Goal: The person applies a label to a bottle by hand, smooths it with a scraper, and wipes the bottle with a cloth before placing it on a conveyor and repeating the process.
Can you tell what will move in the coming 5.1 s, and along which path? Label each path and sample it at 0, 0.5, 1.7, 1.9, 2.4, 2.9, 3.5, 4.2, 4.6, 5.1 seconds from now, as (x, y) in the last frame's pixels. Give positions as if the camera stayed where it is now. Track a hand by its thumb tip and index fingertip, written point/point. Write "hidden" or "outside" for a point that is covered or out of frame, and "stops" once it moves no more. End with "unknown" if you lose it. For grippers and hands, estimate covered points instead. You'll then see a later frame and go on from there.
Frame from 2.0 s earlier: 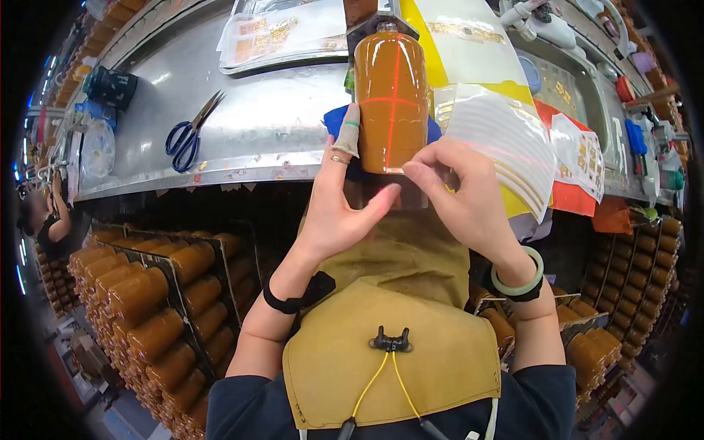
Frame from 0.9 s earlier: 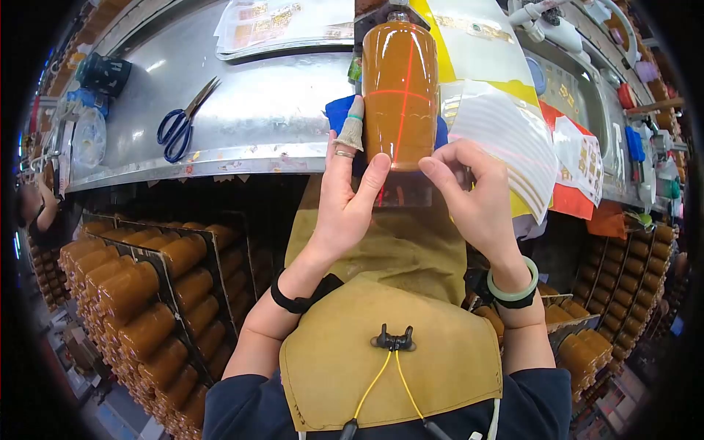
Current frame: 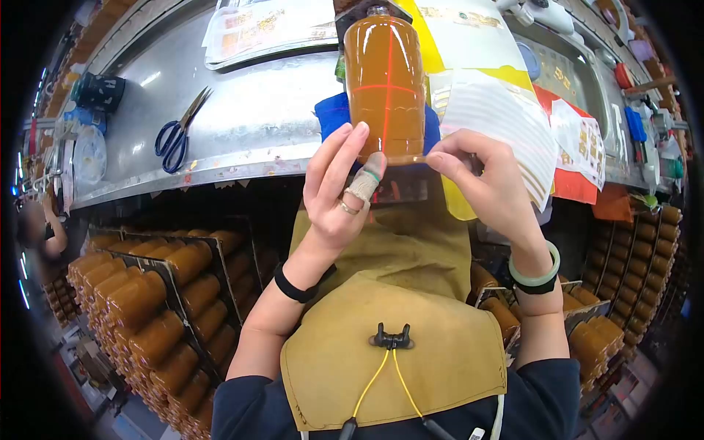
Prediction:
amber ceramic bottle: (386, 88) (385, 88) (386, 87) (386, 88) (386, 88) (386, 88) (387, 88) (387, 89) (408, 82) (439, 96)
thin gold stripe decal: (403, 161) (402, 158) (417, 157) (402, 158) (397, 159) (398, 158) (397, 159) (399, 159) hidden hidden
left hand: (370, 157)/(376, 151) (370, 156)/(359, 138) (395, 158)/(404, 149) (378, 156)/(372, 144) (368, 158)/(357, 134) (375, 158)/(359, 136) (369, 157)/(353, 139) (373, 157)/(369, 138) (399, 156)/(396, 131) (430, 164)/(439, 143)
right hand: (437, 160)/(437, 158) (439, 160)/(440, 160) (437, 154)/(442, 156) (436, 158)/(438, 158) (428, 159)/(431, 160) (432, 156)/(435, 157) (423, 156)/(430, 159) (416, 147)/(425, 147) (419, 129)/(414, 137) (452, 140)/(435, 146)

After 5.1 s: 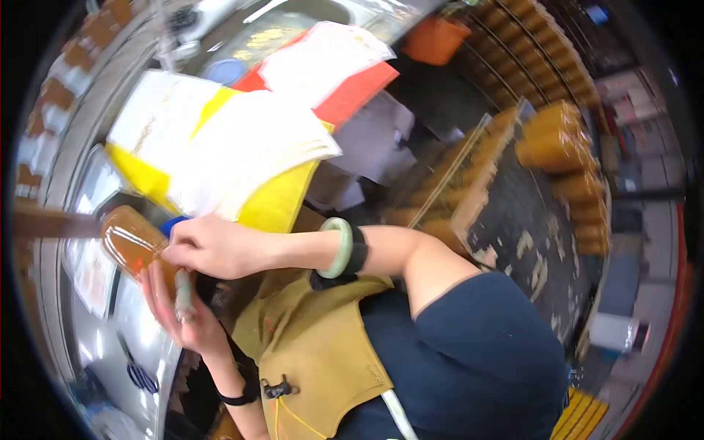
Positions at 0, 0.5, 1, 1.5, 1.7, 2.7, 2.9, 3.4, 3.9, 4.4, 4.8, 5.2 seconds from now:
amber ceramic bottle: (141, 249) (139, 254) (145, 255) (144, 254) (131, 264) stops
gold Chinese character decal: hidden (229, 42) (274, 38) (100, 221) (95, 285) (98, 268) (98, 268) (92, 272) (104, 267) (104, 266) (100, 264) (89, 266)
left hand: (183, 280)/(168, 268) (185, 290)/(148, 281) (181, 279)/(129, 277) (187, 285)/(131, 280) (185, 291)/(117, 276) (131, 265)/(112, 250) (131, 264)/(112, 251) (117, 263)/(108, 251) (113, 259)/(103, 246) stops
right hand: (172, 254)/(183, 258) (200, 167)/(201, 157) (281, 27)/(298, 18) (102, 193)/(96, 199) (103, 244)/(94, 250) (103, 240)/(111, 219) (103, 242)/(111, 221) (105, 221)/(112, 213) (124, 244)/(120, 208) (127, 244)/(120, 208) (124, 243)/(118, 208) (129, 234)/(120, 204)

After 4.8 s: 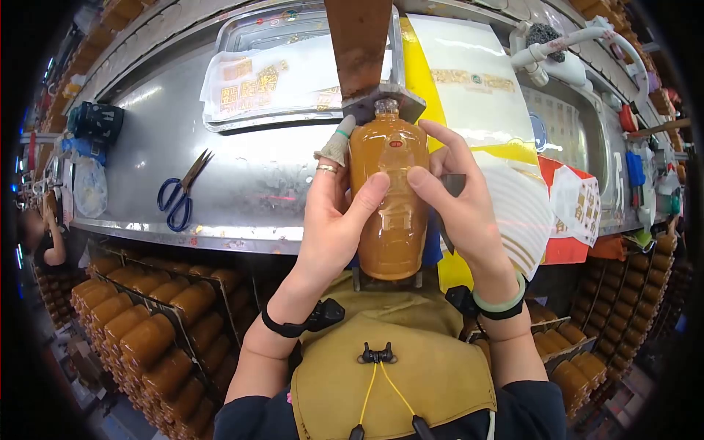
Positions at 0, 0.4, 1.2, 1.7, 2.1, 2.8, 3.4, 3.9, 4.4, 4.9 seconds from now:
gold Chinese character decal: (397, 186) (398, 184) (398, 185) (396, 188) (396, 187) (397, 187) (397, 169) (393, 187) (399, 190) (397, 191)
dark flat scraper card: (450, 198) (452, 185) (406, 74) (456, 113) (458, 184) (446, 188) (412, 190) (444, 218) (467, 160) (409, 156)
left hand: (384, 174)/(354, 120) (385, 175)/(353, 122) (406, 187)/(360, 125) (372, 174)/(355, 128) (373, 183)/(355, 134) (402, 202)/(361, 142) (391, 242)/(348, 151) (381, 202)/(363, 150) (414, 234)/(406, 160) (325, 145)/(341, 111)
right hand: (407, 177)/(422, 128) (417, 174)/(426, 127) (437, 85)/(411, 66) (468, 97)/(461, 78) (412, 190)/(422, 138) (438, 178)/(433, 131) (425, 231)/(410, 224) (446, 220)/(465, 185) (473, 159)/(480, 134) (413, 200)/(397, 192)

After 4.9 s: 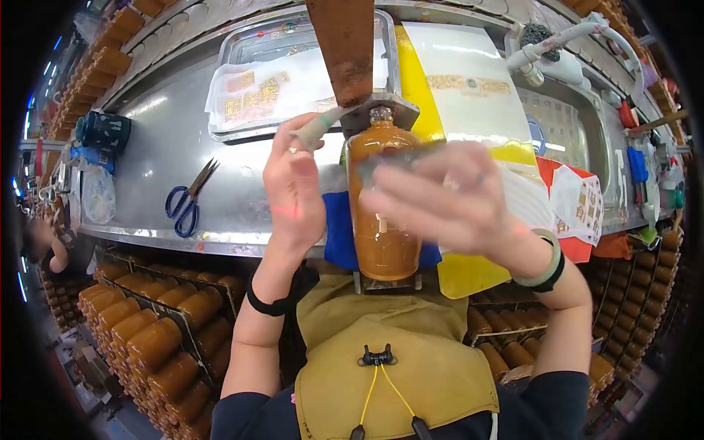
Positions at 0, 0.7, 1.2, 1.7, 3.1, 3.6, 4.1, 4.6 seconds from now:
gold band decal with green emblem: (469, 84) (469, 84) (469, 84) (492, 101) (390, 234) stops
dark flat scraper card: (398, 161) (404, 106) (512, 94) hidden hidden hidden hidden hidden
left hand: (319, 152)/(336, 120) (249, 202)/(304, 149) (258, 223)/(311, 162) (255, 242)/(313, 180) (356, 246)/(347, 221) (356, 243)/(347, 216) stops
right hand: (404, 203)/(387, 195) (431, 114)/(426, 96) (507, 94)/(500, 68) (515, 104)/(524, 102) (425, 236)/(420, 234) stops

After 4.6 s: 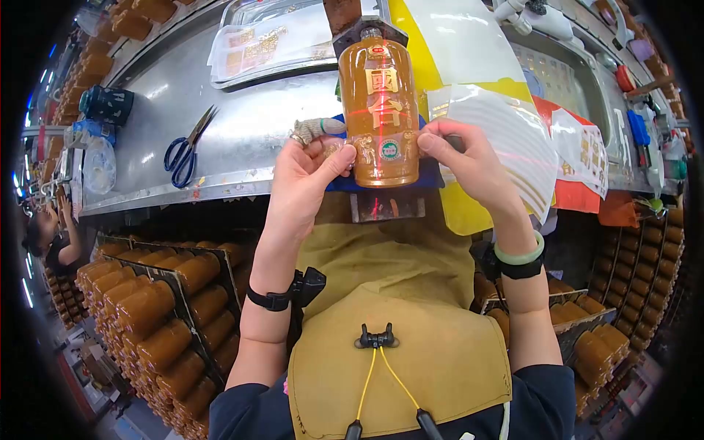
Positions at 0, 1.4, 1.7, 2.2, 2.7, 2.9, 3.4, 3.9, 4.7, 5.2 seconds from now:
gold Chinese character decal: (383, 92) (383, 92) (381, 92) (360, 92) hidden hidden hidden (359, 95) hidden hidden
gold band decal with green emblem: (387, 148) (390, 150) (392, 151) (372, 152) (382, 150) (385, 151) (390, 149) (366, 153) (394, 147) (378, 149)
dark flat scraper card: hidden (460, 148) (426, 163) (455, 157) (454, 145) (453, 140) (452, 129) (431, 145) (438, 166) (410, 158)
left hand: (349, 150)/(340, 126) (337, 144)/(328, 120) (384, 200)/(352, 140) (383, 174)/(354, 119) (377, 161)/(350, 104) (377, 137)/(371, 109) (377, 133)/(369, 102) (381, 176)/(344, 116) (405, 187)/(359, 101) (368, 136)/(352, 95)
right hand: (421, 140)/(415, 146) (455, 136)/(451, 107) (380, 187)/(419, 104) (399, 180)/(424, 98) (399, 138)/(413, 108) (402, 135)/(412, 104) (462, 120)/(457, 93) (436, 134)/(437, 116) (444, 148)/(441, 130) (412, 138)/(413, 121)

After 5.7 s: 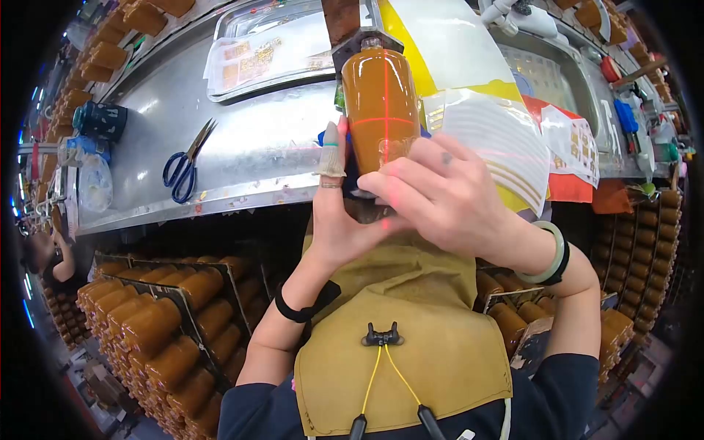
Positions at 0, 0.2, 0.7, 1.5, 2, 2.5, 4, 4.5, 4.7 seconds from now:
gold Chinese character decal: hidden hidden (394, 98) (386, 99) (388, 100) (388, 99) (371, 101) (360, 102) (354, 104)
gold band decal with green emblem: (395, 148) (399, 151) (391, 152) (399, 157) (398, 155) (386, 160) (380, 156) (374, 156) (362, 157)
dark flat scraper card: (368, 194) (387, 76) (366, 229) (455, 112) (450, 104) (431, 125) (418, 162) (425, 83) (393, 148)
left hand: (413, 217)/(340, 124) (406, 184)/(334, 125) (381, 189)/(337, 123) (391, 181)/(398, 171) (403, 190)/(391, 149) (401, 176)/(364, 118) (383, 181)/(352, 129) (376, 186)/(344, 133) (380, 188)/(346, 129)
right hand: (395, 195)/(376, 178) (412, 96)/(395, 72) (397, 210)/(380, 201) (464, 108)/(471, 91) (461, 99)/(467, 79) (386, 146)/(409, 112) (423, 145)/(429, 117) (424, 122)/(415, 115) (406, 158)/(398, 135)

